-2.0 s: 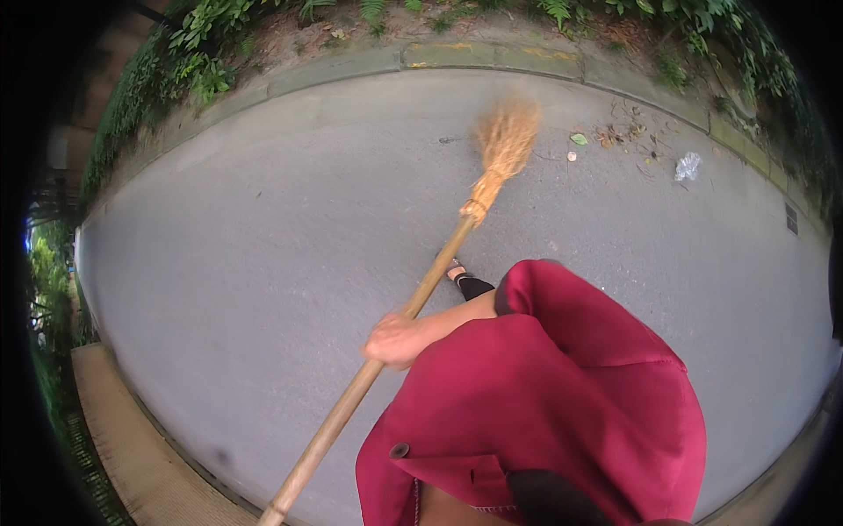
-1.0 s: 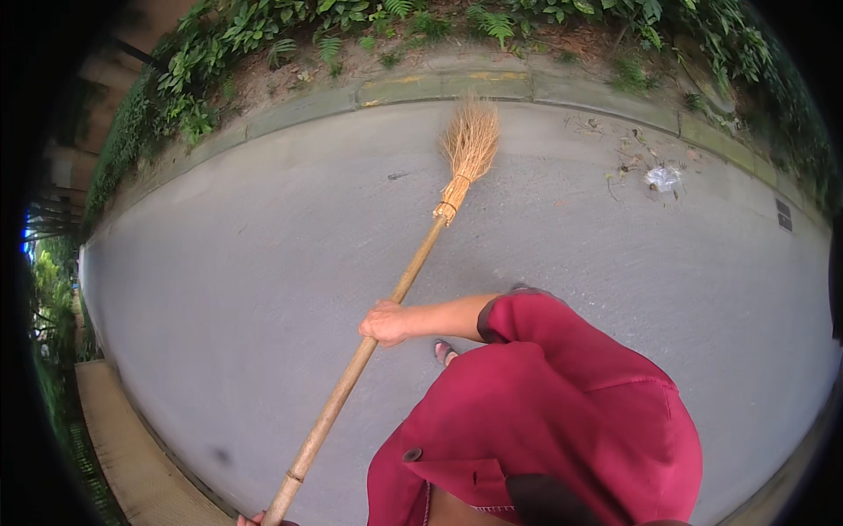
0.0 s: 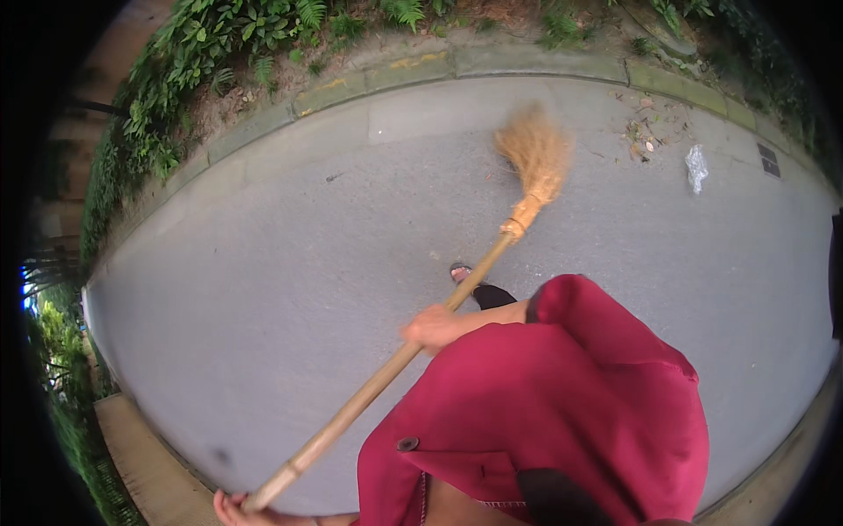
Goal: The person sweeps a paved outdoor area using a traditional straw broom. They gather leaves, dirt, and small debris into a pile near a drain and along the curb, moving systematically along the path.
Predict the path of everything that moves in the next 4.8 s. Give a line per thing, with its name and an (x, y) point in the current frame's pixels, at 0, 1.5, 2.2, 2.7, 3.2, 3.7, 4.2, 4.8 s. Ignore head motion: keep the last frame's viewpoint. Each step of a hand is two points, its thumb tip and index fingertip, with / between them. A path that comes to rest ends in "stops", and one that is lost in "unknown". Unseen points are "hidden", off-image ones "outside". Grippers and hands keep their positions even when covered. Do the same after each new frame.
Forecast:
straw broom with bamboo handle: (461, 295) (683, 246) (732, 257) (761, 223) (780, 243) (790, 251) (803, 237) (818, 241)
pile of leaves and twigs: (643, 133) (643, 133) (643, 133) (809, 183) (813, 191) (831, 223) (770, 195) (770, 195)
left hand: (230, 494)/(222, 486) outside (646, 485)/(643, 479) (755, 293)/(755, 286) unknown
right hand: (430, 338)/(424, 336) (666, 295)/(661, 294) (709, 286)/(704, 286) (742, 225)/(737, 223) (773, 272)/(771, 271) (775, 250)/(772, 248) (791, 253)/(789, 252) (812, 258)/(811, 257)

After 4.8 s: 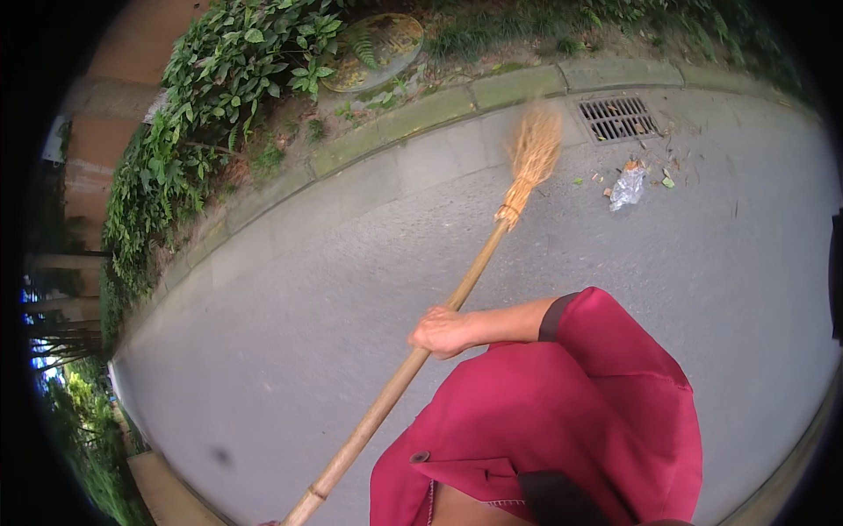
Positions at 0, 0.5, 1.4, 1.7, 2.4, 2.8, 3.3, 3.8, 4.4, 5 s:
straw broom with bamboo handle: (460, 295) (555, 330) (693, 271) (710, 268) (763, 306) (776, 251) (783, 227) (801, 238) (807, 192) (817, 222)
pile of leaves and twigs: (640, 171) (640, 171) (640, 171) (640, 171) (797, 175) (747, 117) (747, 117) (747, 117) (783, 124) (789, 134)
left hand: outside/(265, 521) outside outside (664, 450)/(670, 443) (719, 477)/(723, 471) (777, 478)/(777, 475) (793, 349)/(794, 344) unknown
right hand: (444, 338)/(436, 339) (532, 377)/(530, 373) (673, 318)/(669, 319) (686, 261)/(677, 261) (740, 314)/(737, 313) (766, 282)/(764, 284) (759, 223)/(757, 224) (787, 270)/(786, 271) (796, 201)/(794, 202) (803, 228)/(801, 228)

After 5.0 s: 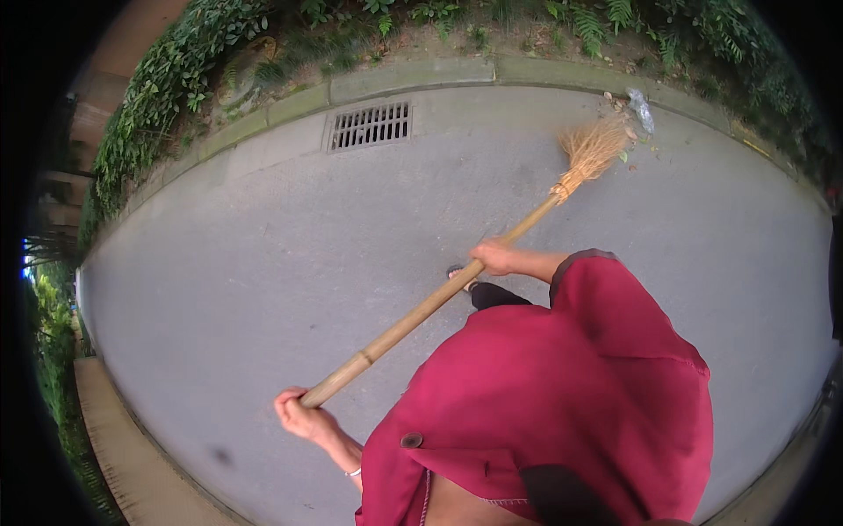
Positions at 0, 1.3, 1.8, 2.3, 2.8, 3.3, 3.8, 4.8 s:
straw broom with bamboo handle: (479, 263) (654, 242) (672, 324) (662, 431) (743, 358) (727, 385) (710, 362) (760, 334)
crumpled clear plastic wrapper: (640, 110) (752, 179) stops
pile of leaves and twigs: (623, 126) (716, 171) stops
left hand: (287, 404)/(291, 402) outside (560, 499)/(565, 496) unknown
right hand: (481, 270)/(477, 269) (622, 280)/(617, 279) (657, 315)/(652, 314) (643, 478)/(643, 479) (722, 334)/(721, 332) (700, 379)/(698, 375) (684, 358)/(683, 361) (746, 365)/(747, 368)

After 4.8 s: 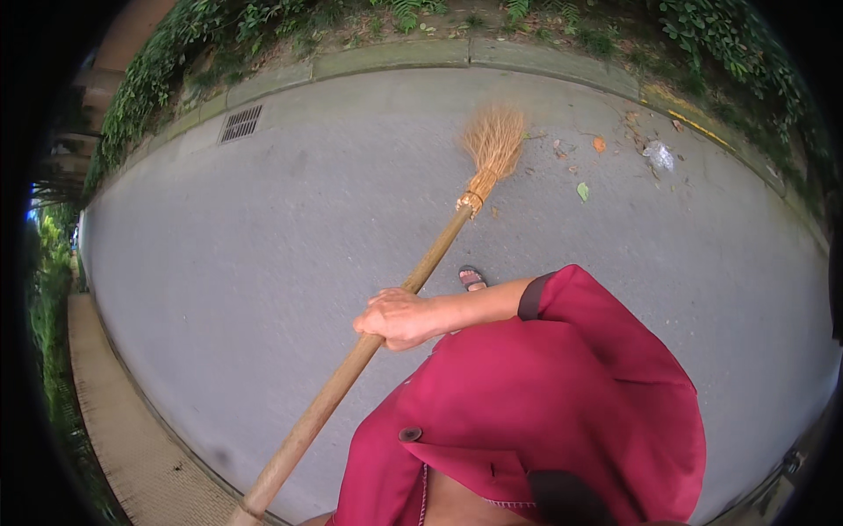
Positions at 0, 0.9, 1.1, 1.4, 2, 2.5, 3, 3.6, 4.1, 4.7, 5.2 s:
straw broom with bamboo handle: (414, 283) (608, 243) (663, 220) (662, 270) (602, 504) (657, 427) (727, 318) (733, 293) (766, 246) (785, 286) (785, 306)
crumpled clear plastic wrapper: (659, 156) (659, 156) (738, 189) (713, 219) (713, 219) (713, 219) (786, 268) (764, 252) stops
pile of leaves and twigs: (601, 145) (601, 145) (735, 177) (730, 214) (730, 214) (730, 214) (730, 214) (730, 214) (730, 214) (730, 214) (816, 266)
left hand: (189, 500)/(194, 497) (455, 470)/(467, 464) (547, 327)/(560, 321) (494, 472)/(503, 465) unknown
right hand: (385, 332)/(375, 334) (575, 243)/(572, 242) (640, 218)/(637, 216) (641, 266)/(633, 264) (583, 488)/(575, 482) (646, 370)/(640, 370) (702, 314)/(698, 312) (701, 317)/(700, 319) (733, 247)/(734, 247) (770, 306)/(769, 305) (770, 305)/(767, 303)

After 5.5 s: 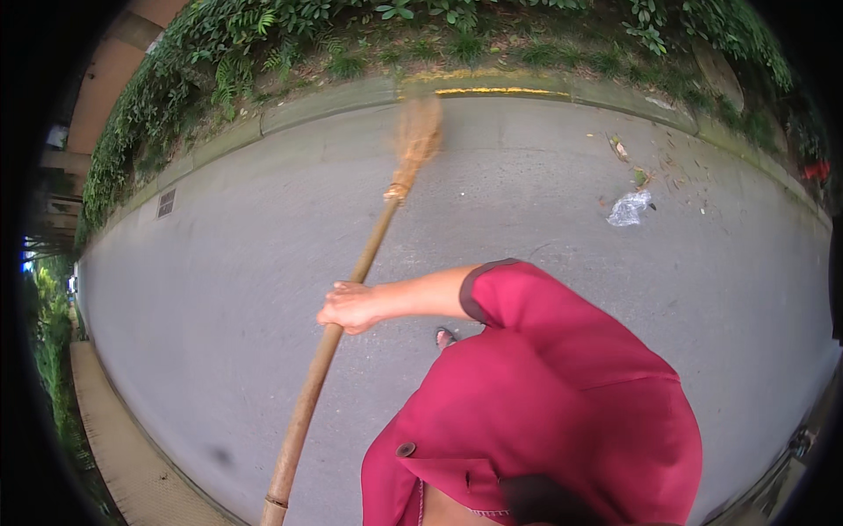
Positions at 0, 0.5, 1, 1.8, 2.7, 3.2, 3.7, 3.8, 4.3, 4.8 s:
straw broom with bamboo handle: (358, 276) (602, 222) (601, 326) (649, 417) (736, 253) (735, 215) (757, 185) (761, 183) (771, 174) (777, 154)
pile of leaves and twigs: (644, 167) (710, 160) (678, 183) (678, 183) (678, 183) (778, 181) (792, 175) (793, 178) (774, 184) (774, 184)
left hand: outside (433, 345)/(447, 364) outside unknown
right hand: (344, 322)/(338, 323) (583, 232)/(578, 231) (558, 360)/(557, 358) (636, 484)/(635, 474) (704, 279)/(704, 275) (718, 223)/(712, 219) (736, 194)/(734, 191) (743, 189)/(740, 187) (742, 184)/(742, 180) (746, 171)/(748, 168)

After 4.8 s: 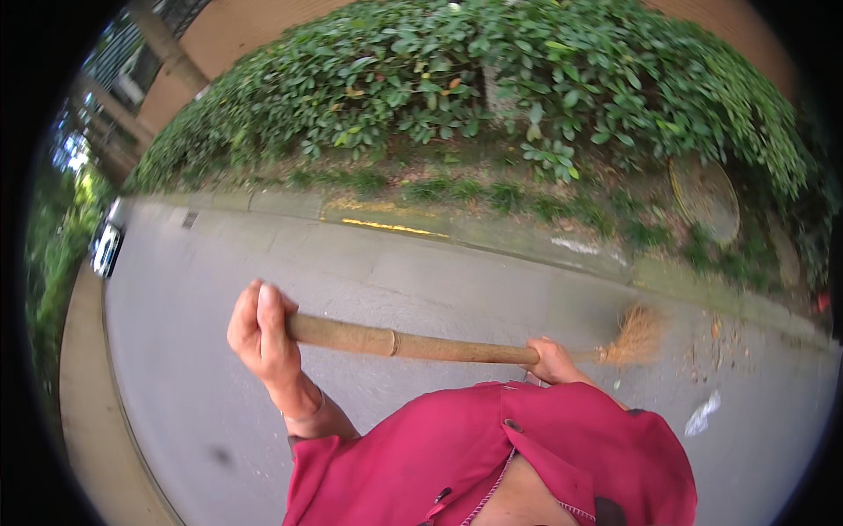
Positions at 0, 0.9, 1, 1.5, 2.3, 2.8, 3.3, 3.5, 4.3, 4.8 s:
straw broom with bamboo handle: (501, 354) (508, 271) (500, 268) (489, 257) (529, 276) (589, 283) (615, 288) (618, 288) (615, 292) (646, 311)
left hand: (265, 287)/(284, 308) (334, 113)/(332, 152) (333, 113)/(330, 152) (332, 118)/(328, 151) (284, 156)/(291, 167) (323, 146)/(333, 171) (380, 130)/(400, 137) (401, 133)/(419, 139) (425, 137)/(444, 137) (407, 106)/(426, 100)
right hand: (523, 363)/(532, 358) (538, 307)/(546, 298) (534, 301)/(542, 293) (525, 290)/(531, 284) (523, 294)/(523, 297) (550, 291)/(552, 283) (569, 290)/(574, 286) (574, 289)/(580, 286) (572, 289)/(578, 286) (607, 307)/(610, 301)

